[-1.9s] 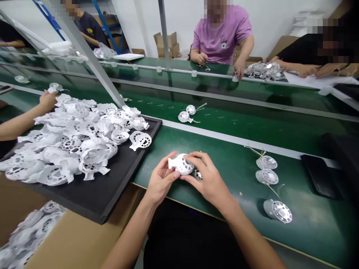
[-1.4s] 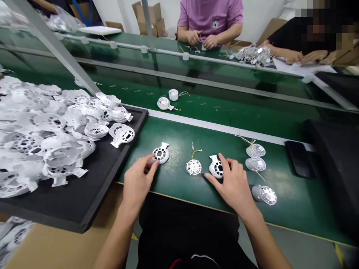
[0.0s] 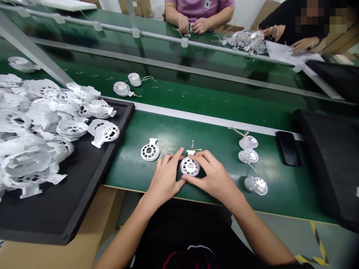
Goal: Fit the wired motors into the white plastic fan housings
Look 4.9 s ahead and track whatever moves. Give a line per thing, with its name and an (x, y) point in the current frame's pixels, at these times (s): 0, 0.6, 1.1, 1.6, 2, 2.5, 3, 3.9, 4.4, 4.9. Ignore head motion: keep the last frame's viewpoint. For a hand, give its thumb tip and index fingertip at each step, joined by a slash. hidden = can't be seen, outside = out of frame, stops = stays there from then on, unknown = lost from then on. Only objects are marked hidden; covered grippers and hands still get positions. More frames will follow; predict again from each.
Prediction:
white plastic fan housing: (190, 166) (190, 164) (182, 159) (164, 97) (150, 97) stops
white plastic fan housing: (150, 152) (150, 152) (150, 152) (184, 176) (286, 189) (282, 183) (282, 183) (282, 183) (237, 184) (202, 180)
round wired motor: (190, 167) (190, 166) (182, 162) (165, 98) (150, 97) stops
round wired motor: (256, 185) (256, 185) (256, 185) (256, 185) (259, 184) (198, 175) (193, 173) (202, 181) stops
left hand: (184, 175)/(184, 148) (184, 177)/(185, 150) (179, 163)/(181, 154) (183, 102)/(176, 92) (268, 196)/(271, 177) (202, 183)/(211, 172) (194, 178)/(202, 170) (207, 190)/(203, 178) (205, 184)/(207, 176) (198, 190)/(198, 160)
right hand: (187, 175)/(188, 159) (186, 176)/(187, 158) (179, 173)/(180, 155) (182, 192)/(180, 182) (285, 196)/(294, 181) (216, 179)/(215, 177) (212, 178)/(211, 180) (273, 178)/(288, 167) (233, 194)/(235, 170) (199, 194)/(202, 172)

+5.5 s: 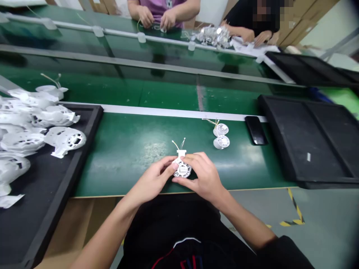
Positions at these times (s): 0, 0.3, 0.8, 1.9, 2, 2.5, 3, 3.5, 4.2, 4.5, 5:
white plastic fan housing: (182, 167) (171, 112) (12, 79) stops
round wired motor: (182, 169) (171, 112) (12, 79) stops
round wired motor: (222, 142) (222, 141) (187, 165) (164, 162) (155, 160) (155, 160) (155, 160) (161, 161) (158, 160) (169, 144) (158, 92)
round wired motor: hidden hidden (209, 112) (217, 115) (217, 113) (193, 136) (193, 136) (193, 136) (193, 136) (193, 136) (188, 155)
white plastic fan housing: (67, 139) (67, 139) (67, 139) (67, 139) (67, 139) (67, 140) (175, 177) (161, 159) (158, 158) (170, 142) (159, 92)
left hand: (179, 164)/(184, 158) (172, 115)/(169, 110) (179, 158)/(178, 140) (169, 169)/(167, 153) (155, 165)/(148, 147) (90, 155)/(92, 151) (165, 183)/(169, 174) (165, 169)/(156, 142) (159, 167)/(161, 151) (170, 135)/(172, 130) (172, 111)/(170, 97)
right hand: (176, 178)/(179, 159) (218, 147)/(219, 136) (185, 168)/(185, 163) (209, 115)/(217, 110) (207, 114)/(215, 111) (191, 148)/(192, 132) (184, 169)/(170, 165) (158, 171)/(160, 152) (158, 169)/(159, 154) (170, 151)/(173, 131) (188, 158)/(187, 145)

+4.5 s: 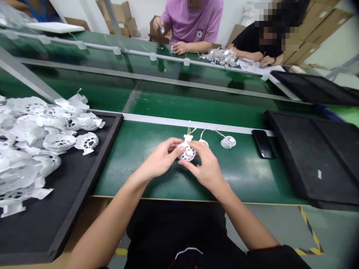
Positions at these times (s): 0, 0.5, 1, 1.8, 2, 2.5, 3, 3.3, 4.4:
round wired motor: (187, 152) (180, 108) (151, 111) stops
round wired motor: (204, 143) (197, 164) (197, 166) (193, 168) (195, 164) (195, 164) (193, 167) (194, 166) (180, 113)
white plastic fan housing: (187, 151) (180, 108) (151, 111) stops
white plastic fan housing: (86, 141) (86, 141) (86, 141) (85, 144) (100, 143) (197, 180) (193, 165) (194, 164) (180, 113)
left hand: (184, 144)/(185, 140) (186, 123)/(185, 111) (200, 175)/(202, 160) (89, 153)/(89, 147) (107, 151)/(106, 153) (187, 162)/(190, 173) (190, 175)/(188, 147) (190, 175)/(188, 147) (183, 120)/(181, 109)
right hand: (184, 159)/(187, 141) (198, 166)/(198, 154) (200, 166)/(198, 166) (197, 172)/(194, 163) (201, 181)/(198, 171) (196, 190)/(195, 166) (189, 175)/(191, 159) (190, 174)/(192, 159) (228, 144)/(225, 135)

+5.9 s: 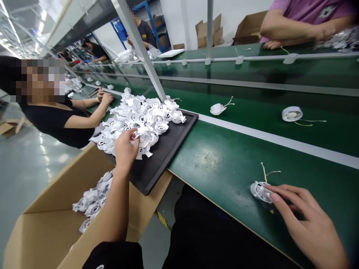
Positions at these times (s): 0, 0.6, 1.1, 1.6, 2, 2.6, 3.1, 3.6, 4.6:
round wired motor: (261, 191) (268, 190) (268, 190) (273, 190) (271, 188) (351, 163) outside (212, 95) (212, 95)
white plastic fan housing: (144, 137) (174, 145) (323, 219) (269, 189) (266, 187) (340, 161) outside (212, 95) (212, 95)
white plastic fan housing: (144, 139) (173, 146) (239, 168) (216, 153) stops
round wired motor: (292, 114) (292, 114) (292, 114) (292, 114) (292, 114) (292, 114) (292, 114) (279, 80) (263, 192)
left hand: (140, 137)/(138, 129) (176, 140)/(176, 129) (236, 172)/(237, 154) (257, 199)/(262, 163) (255, 197)/(260, 161) (333, 159)/(317, 150) outside (250, 92)/(247, 85) (261, 202)/(265, 191)
right hand: (273, 198)/(269, 191) (234, 196)/(242, 175) (318, 241)/(332, 200) (262, 198)/(272, 180) (258, 195)/(266, 178) (318, 173)/(319, 152) outside outside (278, 195)/(267, 191)

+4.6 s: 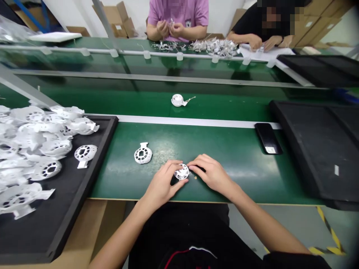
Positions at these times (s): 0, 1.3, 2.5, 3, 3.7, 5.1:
white plastic fan housing: (143, 155) (143, 155) (189, 169) (186, 170) (201, 129) (112, 79)
round wired motor: (181, 172) (181, 176) (186, 169) (184, 171) (203, 128) (112, 79)
left hand: (186, 179)/(185, 169) (194, 183)/(190, 167) (187, 180)/(181, 150) (183, 177)/(185, 161) (203, 128)/(200, 121) unknown
right hand: (192, 168)/(187, 168) (181, 168)/(178, 163) (187, 180)/(185, 161) (185, 181)/(183, 163) (206, 131)/(203, 118) (201, 140)/(198, 125)

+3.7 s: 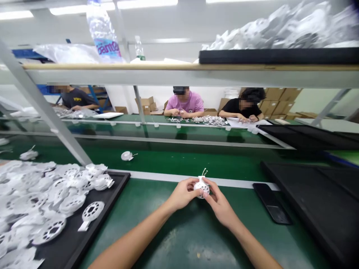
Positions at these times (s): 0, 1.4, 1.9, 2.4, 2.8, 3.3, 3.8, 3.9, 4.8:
white plastic fan housing: (201, 188) (141, 153) stops
round wired motor: (201, 189) (141, 153) stops
round wired motor: hidden hidden hidden (240, 148) (240, 148) (240, 148) (240, 148) (240, 148) (180, 213)
round wired motor: hidden hidden hidden hidden (250, 148) (243, 146) (238, 145) (235, 144) (192, 201)
round wired motor: hidden hidden hidden hidden (258, 147) (258, 147) (241, 150) (238, 149) (198, 206)
right hand: (205, 192)/(202, 178) (202, 201)/(198, 184) (201, 202)/(199, 185) (200, 203)/(198, 188) (202, 205)/(198, 192) (234, 148)/(237, 143) (238, 145)/(241, 143) (235, 146)/(237, 142) (182, 224)/(186, 200)

